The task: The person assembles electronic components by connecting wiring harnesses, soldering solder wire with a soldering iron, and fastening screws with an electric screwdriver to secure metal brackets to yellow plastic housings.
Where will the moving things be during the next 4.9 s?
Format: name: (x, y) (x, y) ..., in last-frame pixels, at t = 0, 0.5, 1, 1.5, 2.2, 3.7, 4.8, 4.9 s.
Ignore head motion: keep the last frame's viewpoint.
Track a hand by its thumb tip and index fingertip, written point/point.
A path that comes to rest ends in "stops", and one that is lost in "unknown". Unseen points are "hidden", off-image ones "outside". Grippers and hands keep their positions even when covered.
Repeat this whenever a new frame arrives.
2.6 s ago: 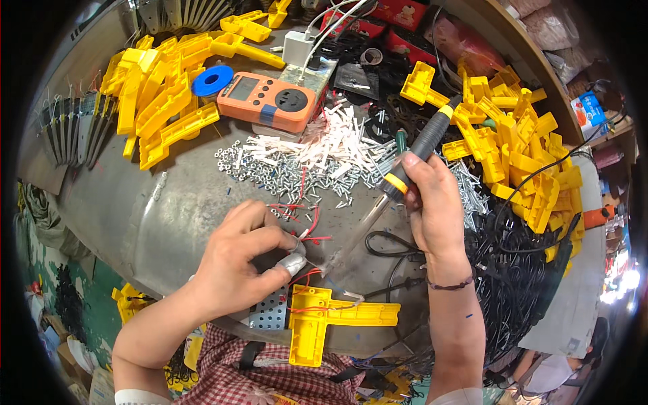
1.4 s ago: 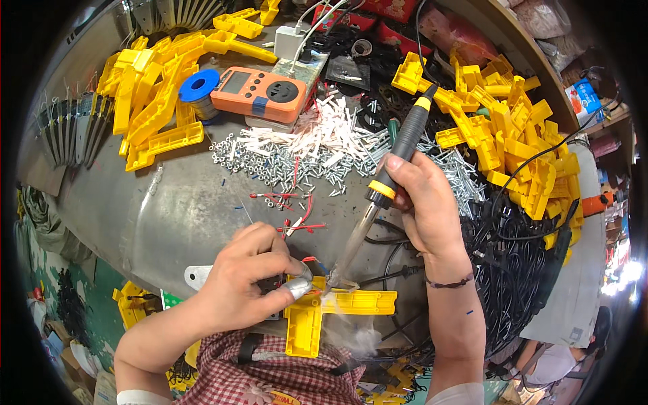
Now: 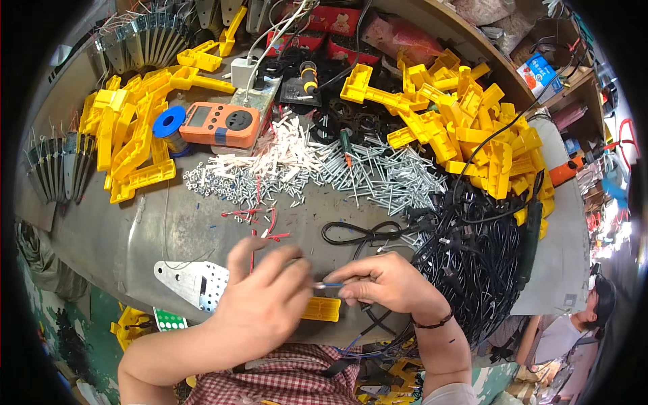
yellow T-shaped housing base: (319, 308) (281, 303) (281, 301) (280, 299) (279, 298) (272, 298) (284, 274) (284, 274)
perforated metal bracket plate: (196, 283) (179, 273) (181, 274) (186, 275) (202, 273) (205, 277) (206, 260) (206, 260)
small green and orange screwdriver: (347, 150) (347, 150) (347, 150) (347, 150) (347, 150) (352, 313) hidden hidden
red lead with white sleeve: (320, 286) (288, 282) (295, 286) (283, 297) (285, 300) (285, 300) hidden hidden
left hand: (296, 304)/(305, 286) (254, 283)/(261, 268) (273, 291)/(267, 262) (273, 306)/(268, 293) (259, 319)/(262, 306) (258, 331)/(267, 307) (332, 344)/(327, 300) (330, 337)/(325, 278)
right hand: (338, 291)/(333, 286) (293, 273)/(297, 268) (308, 295)/(302, 276) (291, 298)/(294, 290) (292, 288)/(298, 275) (368, 286)/(341, 329) (263, 298)/(259, 304) (256, 286)/(253, 291)

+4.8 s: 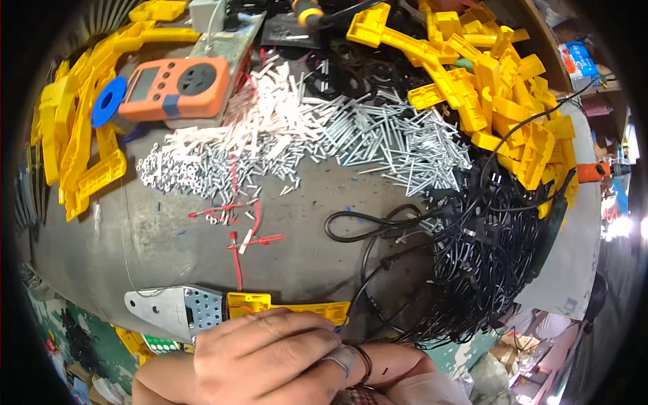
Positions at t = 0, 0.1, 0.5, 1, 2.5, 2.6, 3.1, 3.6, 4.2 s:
yellow T-shaped housing base: (273, 310) (273, 310) (271, 294) (273, 285) (274, 287) (281, 283) (275, 283) (295, 296) (286, 292)
perforated metal bracket plate: (177, 311) (177, 311) (184, 297) (185, 296) (186, 289) (193, 283) (186, 285) (194, 284) (170, 297)
yellow T-shaped housing cover: (383, 32) (383, 32) (383, 32) (383, 32) (378, 37) (387, 44) (410, 266) (286, 295) (276, 288)
small green and orange screwdriver: hidden hidden (404, 130) (415, 163) stops
left hand: (340, 398)/(330, 348) (335, 382)/(325, 315) (288, 332)/(298, 309) (268, 330)/(278, 301) (263, 354)/(259, 324) (271, 349)/(268, 318) (261, 348)/(256, 316) (258, 357)/(260, 333) (289, 328)/(279, 269)
right hand: (253, 355)/(250, 345) (242, 334)/(240, 325) (388, 250)/(397, 225) (352, 285)/(355, 274) (385, 48)/(383, 38) (399, 56)/(396, 50) (372, 267)/(373, 220) (312, 304)/(298, 269) (295, 298)/(305, 268)

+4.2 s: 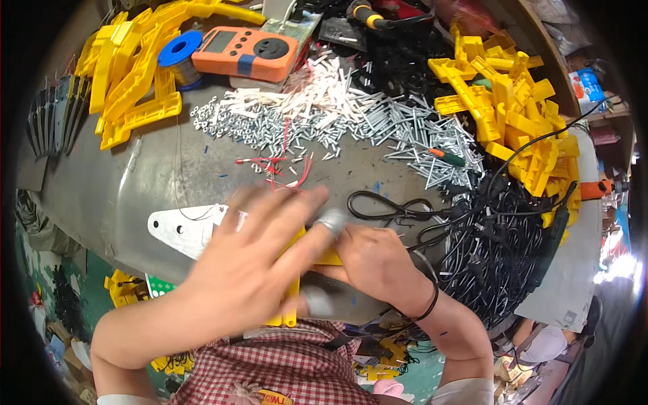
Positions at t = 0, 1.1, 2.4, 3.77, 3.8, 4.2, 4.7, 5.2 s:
yellow T-shaped housing base: (309, 261) (297, 254) (299, 256) (297, 254) (300, 253) (307, 240) stops
perforated metal bracket plate: (196, 229) (218, 246) (180, 249) (212, 248) (216, 246) (219, 225) (226, 239) (234, 253)
yellow T-shaped housing cover: (300, 255) (288, 250) (288, 254) (293, 248) (296, 247) (301, 234) (319, 301) (319, 301)
long silver screw: hidden hidden hidden hidden hidden hidden (394, 204) (325, 199)
left hand: (311, 292)/(321, 219) (286, 156)/(309, 135) (286, 277)/(285, 228) (332, 275)/(372, 241) (335, 274)/(374, 239) (340, 261)/(375, 221) (365, 247)/(404, 245) (303, 206)/(322, 173)
right hand: (317, 269)/(333, 239) (321, 311)/(317, 305) (304, 237)/(286, 187) (426, 202)/(427, 198) (434, 186)/(436, 187) (408, 159)/(406, 157) (405, 238)/(387, 186) (348, 296)/(348, 282)

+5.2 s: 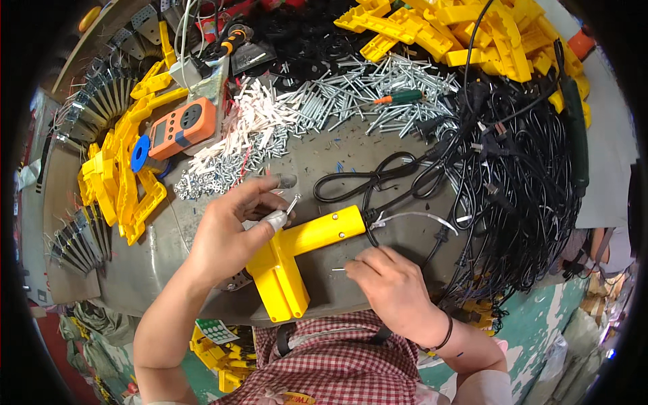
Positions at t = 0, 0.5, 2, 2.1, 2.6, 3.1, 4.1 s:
yellow T-shaped housing base: (292, 250) (303, 243) (311, 263) (312, 262) (303, 266) (296, 276) (297, 272)
perforated metal bracket plate: (232, 279) (203, 264) (220, 269) (221, 269) (218, 269) (239, 287) (218, 273)
yellow T-shaped housing cover: (283, 251) (295, 249) (296, 261) (297, 260) (291, 264) (287, 275) (285, 270)
dark green electric screwdriver: (576, 137) (576, 137) (440, 233) (424, 211) (502, 205) (512, 220) (459, 248)
left hand: (273, 220)/(278, 185) (286, 240)/(308, 209) (351, 277)/(349, 239) (350, 278)/(350, 242) (338, 273)/(337, 255) (350, 228)/(369, 210) (344, 288)/(350, 254)
right hand: (361, 283)/(355, 269) (308, 274)/(297, 261) (381, 285)/(378, 221) (381, 293)/(393, 201) (463, 255)/(521, 119) (492, 261)/(507, 156) (419, 311)/(403, 244)

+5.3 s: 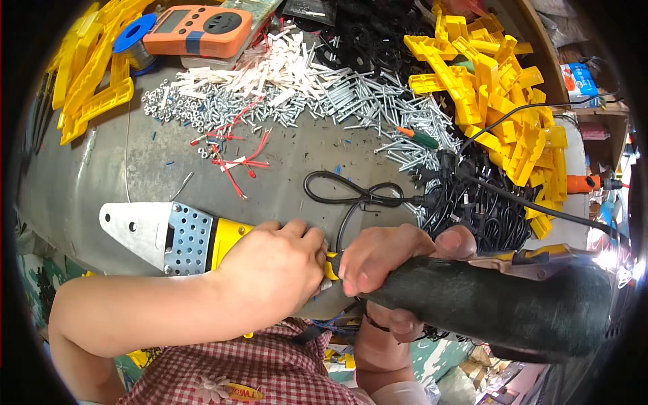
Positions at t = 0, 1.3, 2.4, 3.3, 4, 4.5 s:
yellow T-shaped housing base: (261, 261) (268, 256) (289, 223) (297, 227) (297, 291) (288, 304)
perforated metal bracket plate: (159, 235) (161, 228) (143, 229) (162, 234) (177, 259) (182, 262)
yellow T-shaped housing cover: (248, 255) (255, 253) (278, 222) (282, 230) (284, 290) (276, 302)
dark green electric screwdriver: (481, 302) (450, 350) outside outside outside (366, 392)
left hand: (302, 277)/(301, 263) (284, 275)/(309, 241) (243, 252)/(293, 208) (254, 257)/(301, 217) (249, 297)/(297, 281) (248, 310)/(278, 291)
right hand: (383, 347)/(434, 240) (358, 378)/(465, 273) outside/(330, 368) outside/(320, 383) outside/(418, 404) (321, 374)/(287, 291)

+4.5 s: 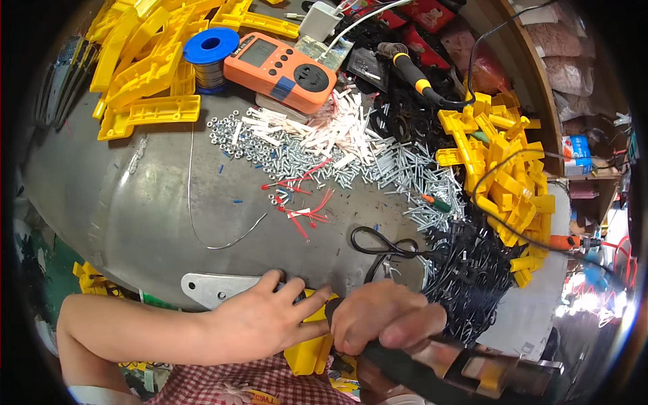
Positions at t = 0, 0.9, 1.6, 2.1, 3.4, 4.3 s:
yellow T-shaped housing base: (324, 332) (324, 315) (327, 319) (323, 317) (324, 316) (331, 302)
perforated metal bracket plate: (229, 291) (232, 294) (233, 295) (232, 298) (228, 295) (241, 284)
yellow T-shaped housing cover: (314, 330) (313, 311) (317, 316) (313, 314) (313, 313) (320, 300)
dark green electric screwdriver: (440, 370) (428, 312) (410, 301) (408, 302) (413, 310) (417, 304)
left hand: (290, 337)/(316, 321) (254, 328)/(283, 274) (273, 332)/(291, 266) (252, 212)/(267, 205) (255, 306)/(268, 294) (265, 295)/(274, 279)
right hand: (411, 369)/(395, 325) (470, 313)/(463, 293) (453, 297)/(446, 277) (451, 300)/(444, 275) (455, 314)/(450, 292) (461, 304)/(456, 282)

